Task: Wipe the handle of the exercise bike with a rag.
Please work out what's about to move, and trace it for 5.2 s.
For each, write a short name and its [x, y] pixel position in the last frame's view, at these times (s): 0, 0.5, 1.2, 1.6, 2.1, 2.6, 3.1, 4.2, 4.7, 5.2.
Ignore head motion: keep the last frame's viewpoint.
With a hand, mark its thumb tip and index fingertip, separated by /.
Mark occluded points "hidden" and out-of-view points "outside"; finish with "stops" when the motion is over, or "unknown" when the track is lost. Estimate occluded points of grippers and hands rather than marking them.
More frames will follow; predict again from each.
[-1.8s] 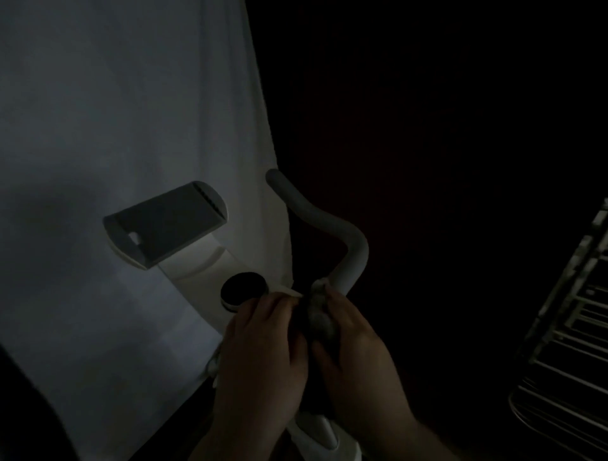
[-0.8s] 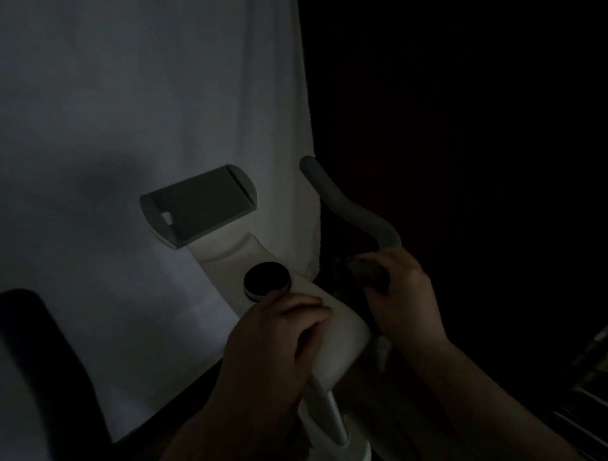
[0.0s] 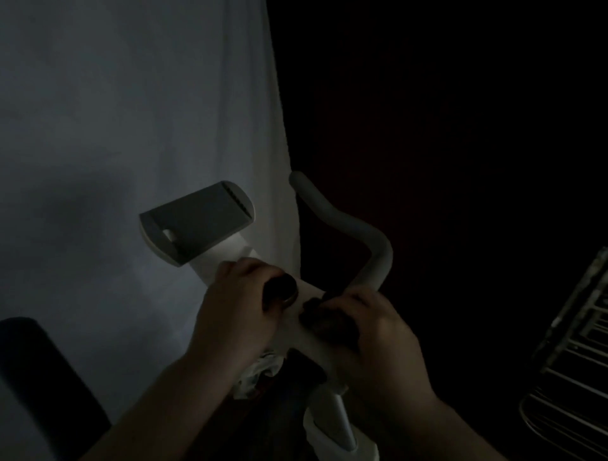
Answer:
dark grey rag: [330, 321] [347, 301] [380, 287] [356, 294] [330, 325] [308, 358] [351, 317] hidden [274, 409] [257, 401]
left hand: [281, 294]/[290, 275] [328, 305]/[329, 282] [342, 311]/[344, 302] [341, 314]/[338, 304] [283, 353]/[266, 338] [296, 346]/[282, 339] [272, 410]/[255, 374] [266, 458]/[267, 374] outside/[218, 448] outside/[217, 450]
right hand: [315, 331]/[314, 309] [350, 302]/[339, 279] [375, 284]/[368, 264] [352, 290]/[339, 271] [326, 325]/[315, 313] [309, 351]/[303, 340] [345, 323]/[345, 303] unknown

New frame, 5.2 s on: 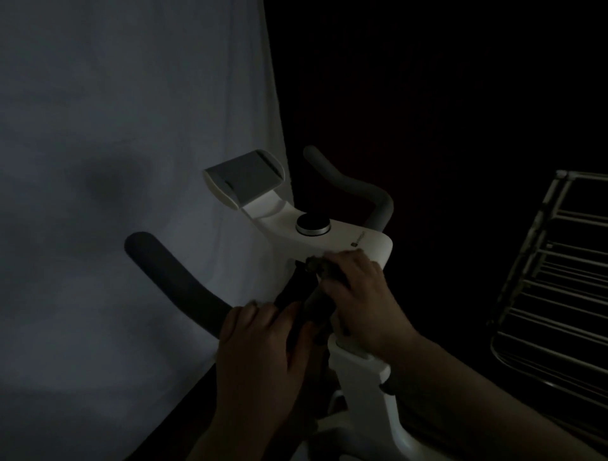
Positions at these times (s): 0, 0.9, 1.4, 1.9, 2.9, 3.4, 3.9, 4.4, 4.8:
dark grey rag: [325, 274] [331, 278] [330, 290] [314, 292] [337, 279] [312, 284] [333, 277] [344, 299] [347, 282]
left hand: [306, 323]/[298, 312] [302, 321]/[296, 311] [303, 321]/[296, 308] [294, 316]/[292, 320] [283, 319]/[284, 321] [262, 318]/[267, 330] [261, 314]/[270, 331] [256, 321]/[266, 330] [260, 321]/[270, 333]
right hand: [326, 274]/[320, 255] [325, 280]/[323, 255] [331, 298]/[326, 272] [302, 298]/[294, 287] [330, 290]/[329, 270] [301, 278]/[300, 275] [325, 288]/[341, 262] [328, 292]/[338, 290] [339, 288]/[349, 281]

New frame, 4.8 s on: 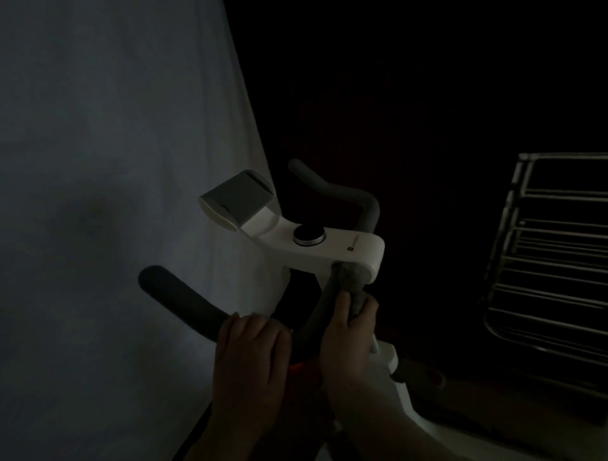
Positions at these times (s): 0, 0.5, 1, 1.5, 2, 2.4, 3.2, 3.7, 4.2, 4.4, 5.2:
dark grey rag: [350, 285] [335, 275] [330, 306] [357, 298] [353, 283] [329, 287] [299, 320] [275, 337] [279, 346] [261, 338] [215, 317]
left hand: [278, 333]/[287, 342] [282, 340]/[293, 335] [283, 346]/[290, 337] [285, 344]/[289, 343] [286, 341]/[292, 338] [286, 342]/[290, 337] [271, 350]/[271, 318] [247, 342]/[250, 317] [246, 347]/[242, 312] [245, 345]/[238, 312] [193, 324]/[188, 294]
right hand: [344, 292]/[351, 284] [318, 275]/[330, 265] [324, 304]/[329, 301] [349, 294]/[349, 294] [347, 286]/[363, 278] [315, 287]/[316, 273] [305, 321]/[283, 305] [273, 332]/[265, 319] [273, 365]/[256, 313] [248, 364]/[239, 308] [196, 335]/[204, 292]

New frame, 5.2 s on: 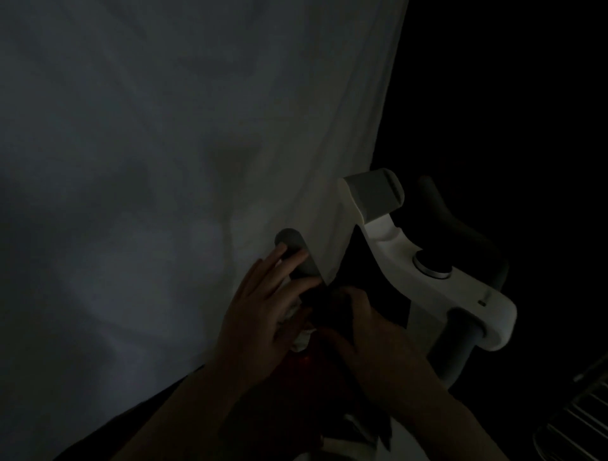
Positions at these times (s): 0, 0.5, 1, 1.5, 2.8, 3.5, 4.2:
dark grey rag: [337, 312] [321, 283] [282, 235] [309, 272] [371, 349] [445, 345] [449, 352]
left hand: [310, 306]/[317, 274] [289, 276]/[289, 234] [264, 249]/[274, 231] [282, 271]/[290, 244] [351, 324]/[365, 307] [405, 356]/[393, 367] [406, 354]/[398, 371]
right hand: [316, 321]/[332, 279] [298, 292]/[314, 248] [261, 238]/[266, 215] [290, 284]/[310, 256] [359, 347]/[361, 305] [438, 354]/[431, 323] [447, 359]/[437, 331]

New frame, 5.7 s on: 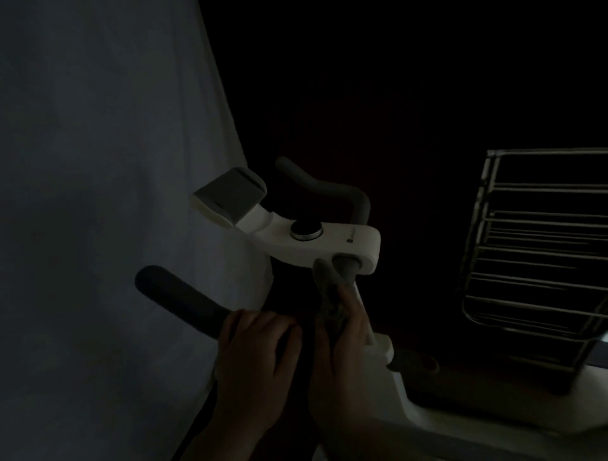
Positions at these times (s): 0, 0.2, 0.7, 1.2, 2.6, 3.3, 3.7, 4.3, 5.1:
dark grey rag: [331, 295] [333, 282] [331, 277] [329, 278] [334, 269] [317, 299] [334, 281] [331, 295] [325, 304]
left hand: [294, 327]/[301, 335] [294, 331]/[303, 332] [285, 312]/[264, 341] [285, 315]/[267, 342] [306, 304]/[289, 332] [303, 301]/[288, 330] [294, 301]/[287, 325] [292, 304]/[286, 330] [287, 314]/[292, 330]
right hand: [320, 314]/[334, 278] [327, 291]/[339, 264] [337, 275]/[332, 266] [328, 287]/[332, 274] [333, 268]/[333, 252] [312, 308]/[304, 289] [334, 279]/[329, 263] [328, 300]/[322, 276] [315, 314]/[335, 285]

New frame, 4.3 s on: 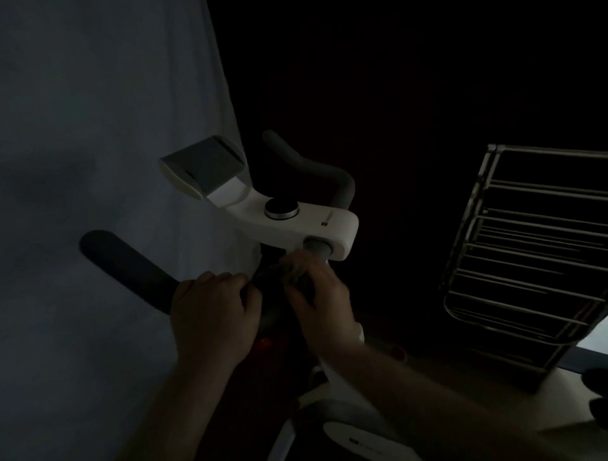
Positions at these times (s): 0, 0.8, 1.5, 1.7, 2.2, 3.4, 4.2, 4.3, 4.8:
dark grey rag: [293, 278] [282, 288] [262, 319] [289, 281] [324, 228] [328, 209] [317, 198] [327, 207] [388, 164]
left hand: [250, 285]/[241, 311] [239, 294]/[245, 311] [222, 274]/[239, 271] [256, 285]/[261, 273] [318, 244]/[315, 231] [297, 231]/[287, 210] [306, 231]/[287, 217] [316, 222]/[302, 212] [323, 197]/[325, 201]
right hand: [289, 284]/[285, 259] [270, 297]/[295, 269] [256, 333]/[243, 300] [293, 282]/[285, 262] [322, 249]/[326, 217] [326, 210]/[322, 195] [326, 209]/[314, 203] [335, 208]/[323, 196] [384, 154]/[392, 145]

